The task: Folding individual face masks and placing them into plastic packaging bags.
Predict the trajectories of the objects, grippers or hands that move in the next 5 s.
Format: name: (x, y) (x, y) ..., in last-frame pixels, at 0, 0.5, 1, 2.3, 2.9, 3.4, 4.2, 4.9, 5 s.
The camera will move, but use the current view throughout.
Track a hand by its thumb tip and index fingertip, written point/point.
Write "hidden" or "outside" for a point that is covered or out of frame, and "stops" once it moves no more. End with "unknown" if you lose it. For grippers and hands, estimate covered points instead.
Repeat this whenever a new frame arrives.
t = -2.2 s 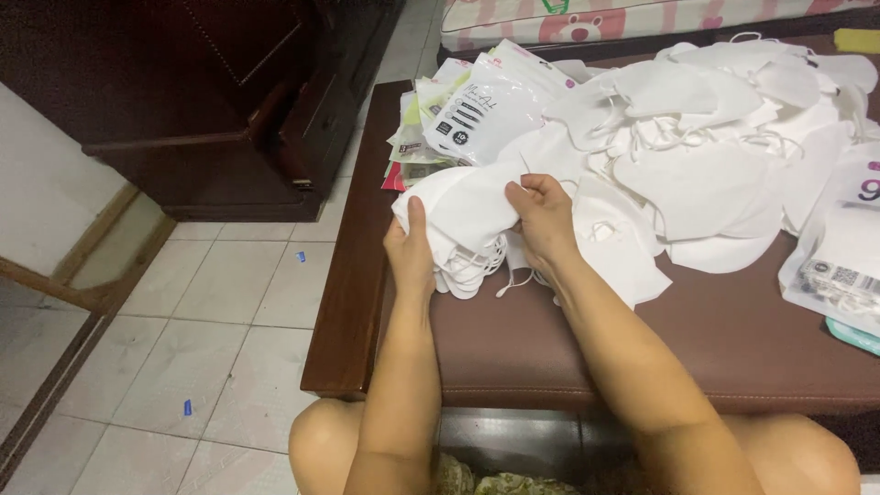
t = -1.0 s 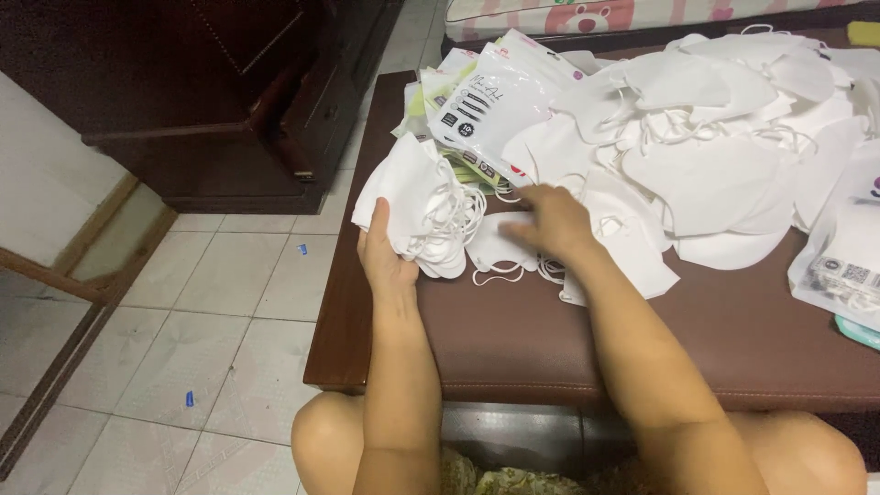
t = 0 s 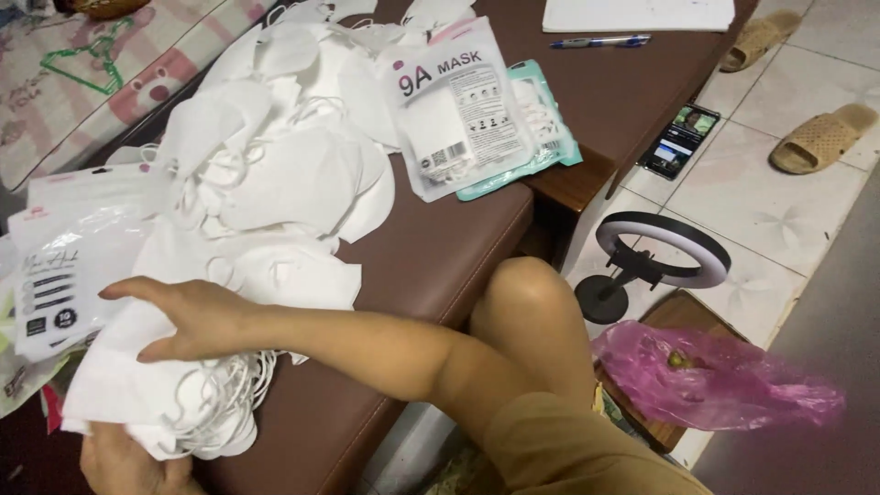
stack of folded white masks: (172, 399) (172, 365) (157, 376) (70, 422) (103, 408) (83, 411) (102, 409) stops
white face mask: hidden hidden hidden (221, 376) (96, 348) hidden hidden hidden hidden
left hand: (175, 431)/(114, 372) (147, 367)/(124, 364) (111, 371)/(4, 401) (43, 447)/(34, 440) (7, 461)/(55, 378) (89, 422)/(19, 412) (80, 440)/(64, 427) (87, 437)/(63, 425) (92, 433)/(67, 424)
right hand: (145, 360)/(104, 296) (157, 299)/(148, 248) (142, 332)/(144, 258) (221, 358)/(194, 319) (135, 326)/(115, 267) (188, 384)/(174, 345) (198, 359)/(199, 337) (227, 338)/(203, 336) (227, 340)/(197, 332)

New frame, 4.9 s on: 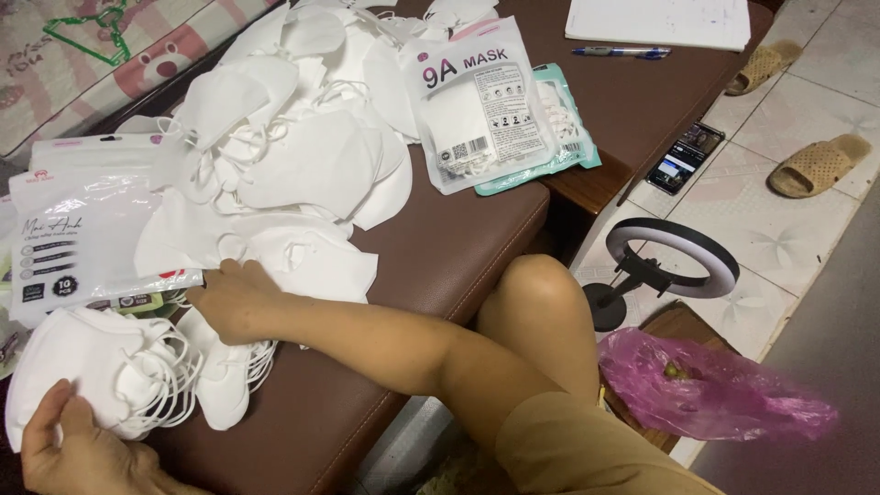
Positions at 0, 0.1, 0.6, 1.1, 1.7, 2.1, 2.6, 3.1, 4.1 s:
stack of folded white masks: (96, 368) (97, 368) (94, 369) (117, 378) (35, 412) (58, 401) (63, 389) (134, 370) (95, 391)
white face mask: (223, 371) (223, 371) (223, 371) (107, 344) hidden hidden hidden hidden hidden
white face mask: hidden hidden hidden hidden (230, 355) (233, 351) (170, 324) (141, 365) hidden
left hand: (87, 399)/(64, 384) (92, 395)/(68, 384) (87, 399)/(65, 386) (38, 395)/(45, 349) outside/(1, 435) (9, 426)/(3, 419) (75, 413)/(67, 387) (78, 383)/(84, 378) (32, 407)/(53, 399)
right hand: (234, 311)/(209, 308) (234, 313)/(202, 304) (224, 313)/(209, 316) (150, 319)/(127, 277) (227, 337)/(206, 293) (233, 317)/(224, 306) (174, 273)/(166, 270) (164, 297)/(153, 291) (190, 235)/(195, 224)

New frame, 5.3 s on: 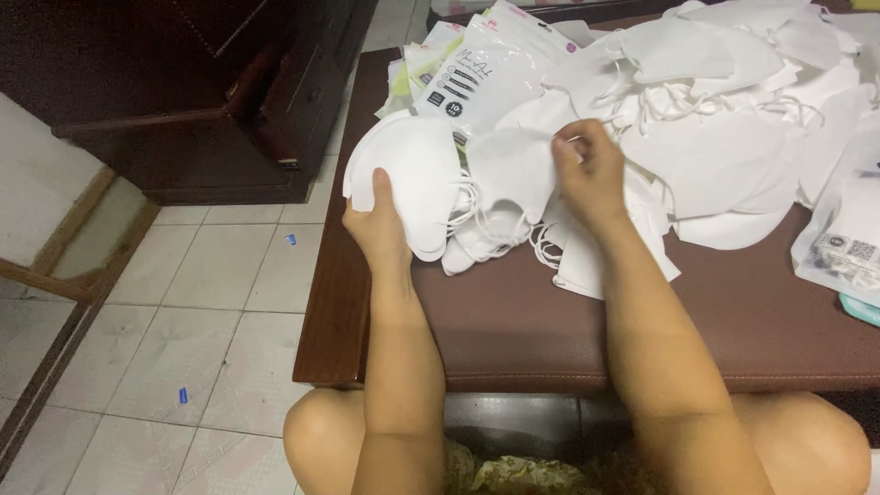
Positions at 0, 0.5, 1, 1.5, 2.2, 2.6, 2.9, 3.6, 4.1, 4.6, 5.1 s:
stack of folded white masks: (410, 179) (451, 212) (430, 189) (418, 187) (459, 206) (406, 184) (405, 180) (455, 210) (426, 177) (419, 177) (405, 176)
white face mask: (512, 172) (492, 188) (437, 180) hidden hidden hidden hidden hidden hidden hidden hidden
white face mask: hidden hidden (509, 230) (503, 220) (470, 192) (409, 174) hidden hidden hidden hidden hidden
white face mask: hidden hidden hidden hidden hidden (488, 221) (495, 219) (465, 190) (425, 168) hidden hidden
white face mask: hidden hidden hidden hidden hidden hidden hidden hidden (480, 214) (478, 212) (512, 134)
left hand: (379, 164)/(375, 172) (434, 165)/(435, 177) (408, 165)/(404, 171) (393, 162)/(393, 170) (449, 171)/(442, 179) (376, 165)/(382, 171) (376, 163)/(378, 167) (445, 176)/(428, 181) (413, 166)/(398, 151) (397, 169)/(384, 164) (382, 168)/(360, 165)
right hand: (565, 138)/(566, 130) (539, 148)/(543, 143) (509, 202)/(518, 171) (532, 189)/(530, 182) (516, 160)/(521, 156) (509, 223)/(522, 182) (526, 197)/(528, 186) (512, 163)/(516, 156) (489, 212)/(507, 193) (503, 212)/(507, 209) (551, 128)/(547, 113)

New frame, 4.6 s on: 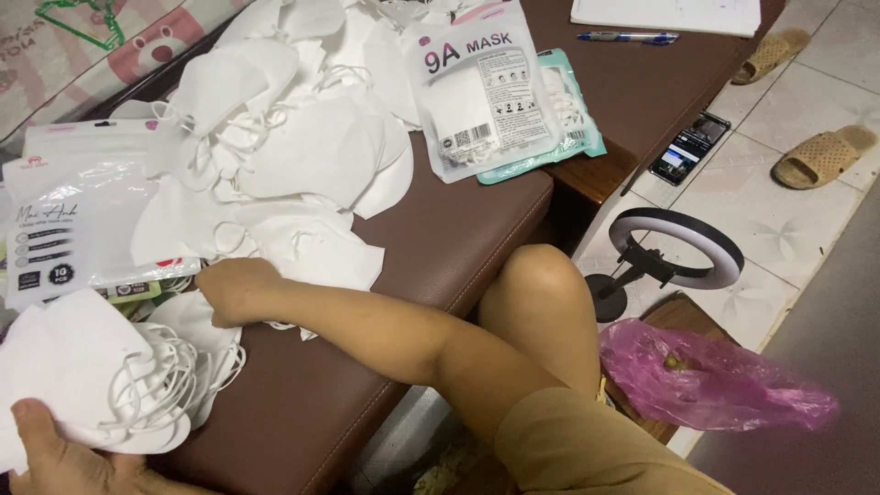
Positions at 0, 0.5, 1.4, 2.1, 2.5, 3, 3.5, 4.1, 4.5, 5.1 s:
stack of folded white masks: (85, 374) (62, 390) (147, 349) (146, 360) (116, 381) (146, 349) (5, 411) (15, 402) (51, 396) (134, 367)
white face mask: (199, 337) (131, 266) (145, 325) (149, 322) (164, 281) (150, 311) hidden hidden hidden hidden
white face mask: hidden hidden hidden hidden hidden hidden (178, 337) (189, 313) (130, 304) (133, 328)
left hand: (30, 401)/(22, 400) outside (111, 334)/(82, 347) (41, 373)/(102, 343) (13, 404)/(85, 362) (129, 345)/outside (14, 431)/outside (25, 419)/outside (30, 395)/(56, 377) (101, 361)/(132, 352)
right hand: (226, 315)/(228, 308) (161, 234)/(157, 216) (151, 284)/(151, 267) (165, 260)/(163, 262) (187, 224)/(191, 231) (164, 280)/(171, 218) (169, 298)/(157, 283) (203, 273)/(205, 261) (166, 256)/(169, 250) (150, 278)/(158, 279)

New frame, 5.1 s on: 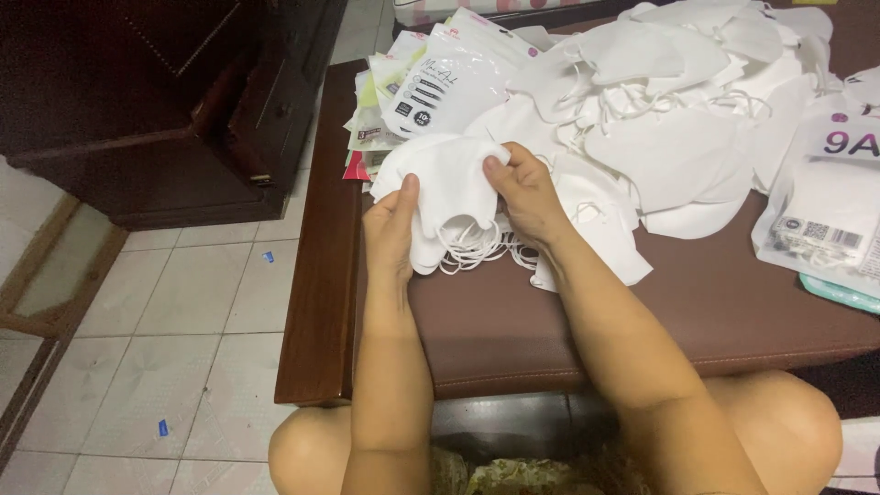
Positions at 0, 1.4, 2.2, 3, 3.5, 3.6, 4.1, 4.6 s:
stack of folded white masks: (419, 206) (374, 177) (425, 198) (361, 181) (425, 187) (423, 187) (404, 181) (385, 189)
white face mask: (451, 182) (378, 167) hidden hidden hidden hidden hidden hidden
white face mask: hidden (466, 153) (442, 177) hidden hidden hidden hidden hidden
white face mask: hidden hidden hidden (454, 142) (429, 171) (425, 174) (405, 176) hidden
white face mask: hidden hidden hidden hidden hidden hidden (460, 213) (480, 154)
left hand: (413, 188)/(422, 196) (368, 176)/(363, 179) (421, 185)/(416, 182) (339, 185)/(335, 189) (407, 175)/(409, 169) (420, 185)/(410, 160) (384, 182)/(373, 159) (359, 184)/(356, 172)
right hand: (487, 157)/(485, 162) (522, 139)/(523, 132) (493, 162)/(495, 147) (491, 155)/(499, 134) (450, 193)/(451, 168) (454, 183)/(455, 160) (483, 212)/(491, 194) (501, 150)/(508, 145)

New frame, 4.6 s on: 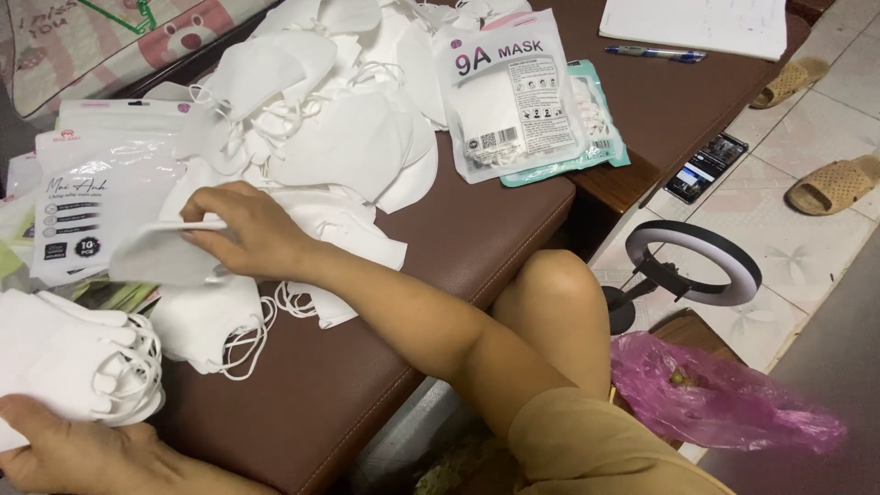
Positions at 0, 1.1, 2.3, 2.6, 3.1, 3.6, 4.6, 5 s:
stack of folded white masks: (72, 364) (43, 378) (163, 348) (98, 359) (45, 381) (7, 404) (86, 365) (126, 350)
white face mask: (165, 254) (28, 373) hidden hidden hidden hidden hidden hidden
white face mask: (206, 319) (206, 319) (193, 312) (106, 339) hidden hidden hidden hidden
white face mask: hidden hidden hidden (224, 306) (213, 308) (156, 259) (139, 272) (123, 317)
left hand: (15, 391)/(9, 375) outside/(5, 394) (88, 345)/(133, 343) (42, 372)/(61, 368) outside outside (34, 366)/(65, 359) (52, 350)/(82, 339)
right hand: (185, 236)/(191, 226) (220, 312)/(206, 258) (208, 274)/(205, 266) (201, 275)/(199, 260) (225, 309)/(218, 258) (203, 254)/(217, 243) (195, 229)/(205, 222) (191, 267)/(199, 258)

